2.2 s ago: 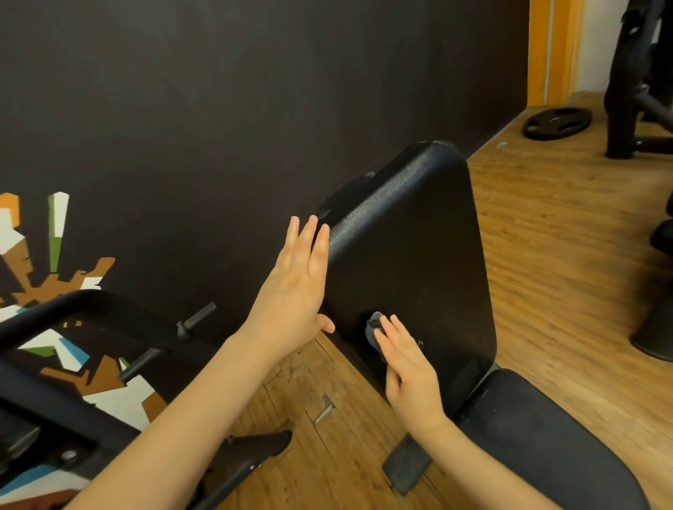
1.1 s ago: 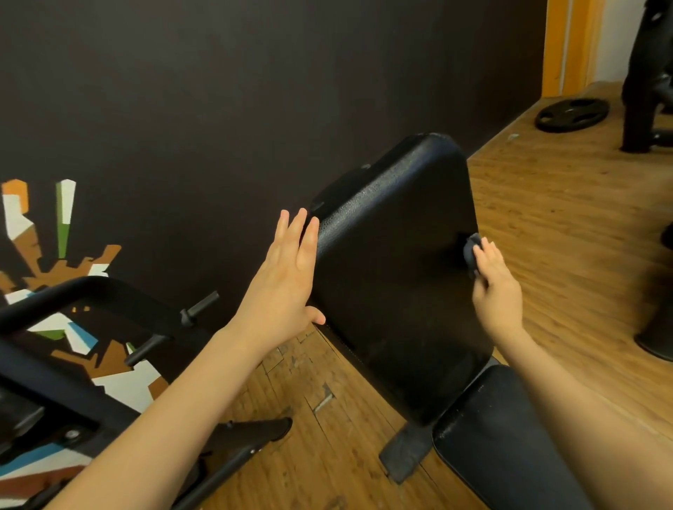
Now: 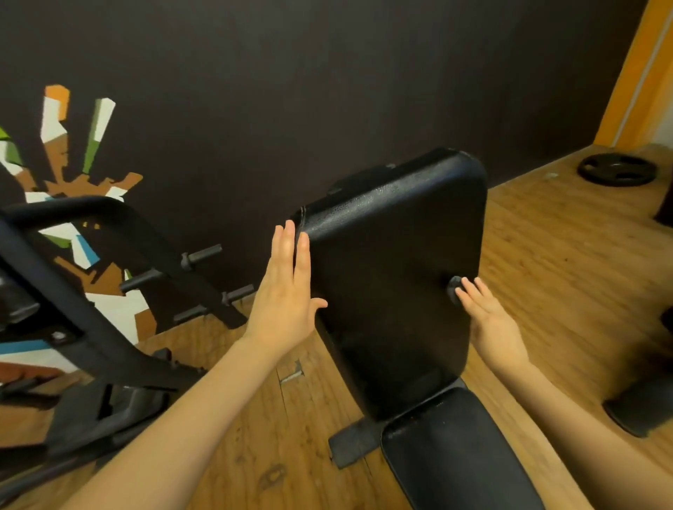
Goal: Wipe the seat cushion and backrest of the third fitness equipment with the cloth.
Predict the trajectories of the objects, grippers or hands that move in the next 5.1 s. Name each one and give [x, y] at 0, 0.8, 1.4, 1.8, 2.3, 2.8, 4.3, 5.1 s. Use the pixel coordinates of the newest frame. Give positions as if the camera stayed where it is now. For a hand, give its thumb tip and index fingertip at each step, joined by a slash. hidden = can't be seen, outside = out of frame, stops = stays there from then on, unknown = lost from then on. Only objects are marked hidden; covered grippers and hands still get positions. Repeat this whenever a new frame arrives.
small gray cloth: [456, 289] [404, 270] [346, 310] [308, 301] [319, 306] [395, 294] [345, 349] [467, 288]
left hand: [325, 308]/[295, 235] [333, 308]/[294, 268] [351, 361]/[329, 349] [351, 363]/[327, 361] [350, 364]/[324, 346] [350, 354]/[325, 349] [347, 367]/[318, 350] [347, 366]/[323, 350]
right hand: [481, 333]/[458, 297] [412, 290]/[410, 259] [373, 321]/[348, 313] [342, 317]/[312, 300] [346, 321]/[324, 306] [416, 307]/[399, 296] [365, 356]/[344, 350] [467, 304]/[472, 284]

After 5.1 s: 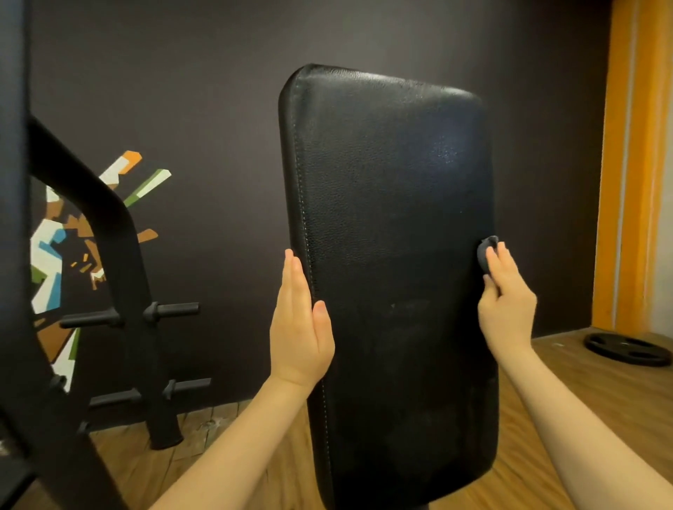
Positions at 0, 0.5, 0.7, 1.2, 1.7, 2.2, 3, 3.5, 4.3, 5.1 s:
small gray cloth: [487, 253] [406, 282] [344, 298] [319, 336] [439, 286] [420, 231] [338, 264] [321, 360] [483, 347] [340, 399]
left hand: [320, 297]/[293, 254] [352, 361]/[295, 257] [337, 385]/[292, 262] [337, 379]/[301, 276] [348, 350]/[309, 292] [345, 349]/[304, 294] [335, 414]/[300, 308] [336, 414]/[303, 317] [339, 410]/[316, 322] [325, 430]/[314, 337]
right hand: [490, 279]/[493, 247] [401, 314]/[408, 277] [357, 337]/[343, 295] [332, 373]/[318, 335] [460, 315]/[442, 286] [421, 262]/[423, 228] [355, 297]/[339, 261] [344, 396]/[320, 363] [496, 382]/[489, 342] [373, 412]/[342, 394]

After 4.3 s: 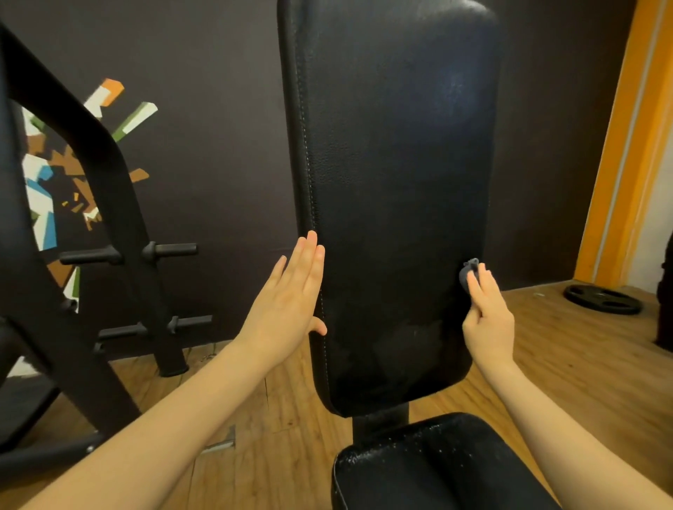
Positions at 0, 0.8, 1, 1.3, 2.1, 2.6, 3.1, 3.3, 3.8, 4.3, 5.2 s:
small gray cloth: [469, 274] [336, 313] [416, 290] [468, 269] [336, 329] [461, 303] [455, 294] [456, 228] [469, 245] [330, 310] [460, 305]
left hand: [335, 321]/[316, 240] [323, 339]/[313, 257] [347, 339]/[315, 260] [346, 334]/[314, 257] [332, 361]/[308, 267] [367, 372]/[320, 286] [364, 380]/[321, 283] [368, 366]/[311, 288] [349, 377]/[312, 289] [339, 395]/[316, 297] [352, 377]/[311, 299]
right hand: [477, 305]/[475, 270] [366, 324]/[338, 308] [438, 306]/[420, 287] [481, 297]/[476, 267] [351, 353]/[333, 326] [478, 333]/[463, 299] [466, 320]/[462, 287] [453, 249]/[467, 221] [471, 271]/[480, 237] [339, 343]/[327, 312] [479, 336]/[463, 304]

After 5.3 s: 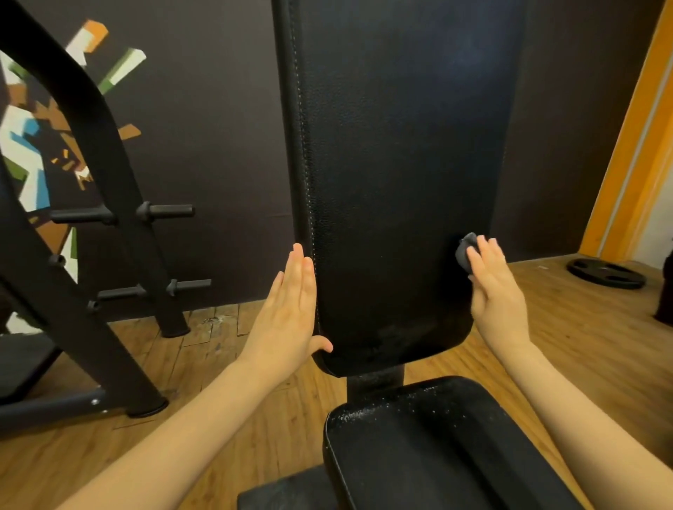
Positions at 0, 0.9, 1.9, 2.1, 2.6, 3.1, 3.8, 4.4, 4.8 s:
small gray cloth: [467, 251] [332, 341] [453, 302] [435, 325] [372, 353] [435, 339] [475, 332] [474, 343] [466, 272]
left hand: [343, 338]/[302, 252] [328, 365]/[307, 255] [343, 354]/[302, 265] [328, 386]/[307, 267] [317, 356]/[304, 267] [326, 363]/[305, 267] [353, 364]/[304, 267] stops
right hand: [476, 283]/[472, 249] [362, 378]/[327, 343] [474, 344]/[456, 303] [466, 363]/[437, 319] [388, 400]/[349, 376] [447, 367]/[409, 357] [508, 359]/[476, 327] [499, 368]/[479, 330] [473, 307]/[469, 268]

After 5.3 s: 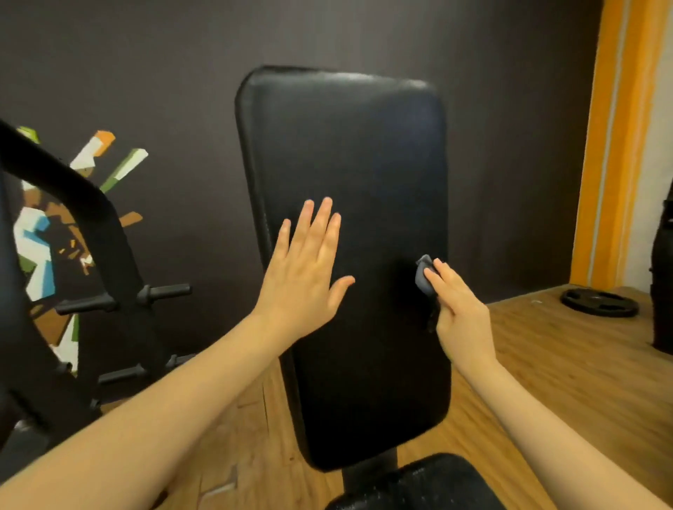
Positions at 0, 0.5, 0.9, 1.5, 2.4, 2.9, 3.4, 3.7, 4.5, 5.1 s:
small gray cloth: [425, 274] [446, 117] [426, 190] [434, 206] [454, 369] [448, 381] [450, 235] [391, 92] [409, 228] [418, 317]
left hand: [352, 278]/[331, 212] [386, 124]/[409, 75] [374, 136]/[390, 105] [374, 146]/[400, 91] [397, 233]/[408, 178] [393, 265]/[399, 210] [397, 206]/[400, 156] [337, 143]/[348, 86] [343, 200]/[357, 136] [362, 326]/[379, 260]
right hand: [444, 301]/[430, 267] [451, 128]/[454, 106] [416, 228]/[432, 179] [427, 230]/[439, 199] [452, 376]/[461, 366] [439, 386]/[461, 375] [441, 245]/[469, 229] [384, 114]/[397, 87] [402, 245]/[419, 222] [404, 335]/[429, 308]

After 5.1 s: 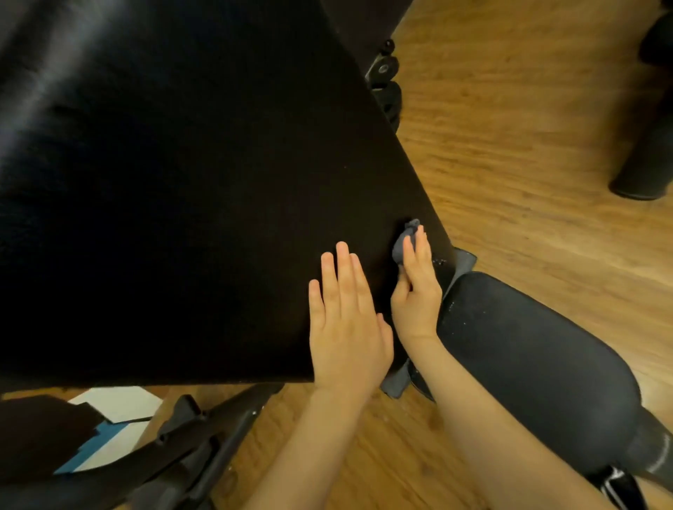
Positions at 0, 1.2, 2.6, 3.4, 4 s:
small gray cloth: [406, 243] [56, 39] [308, 222] [394, 267] [428, 291]
left hand: [372, 316]/[342, 249] [107, 267]/outside [132, 259]/outside [137, 256]/outside [351, 334]/[325, 263]
right hand: [403, 267]/[413, 230] [113, 107]/[56, 4] [315, 253]/[317, 205] [389, 287]/[404, 256] [421, 306]/[436, 281]

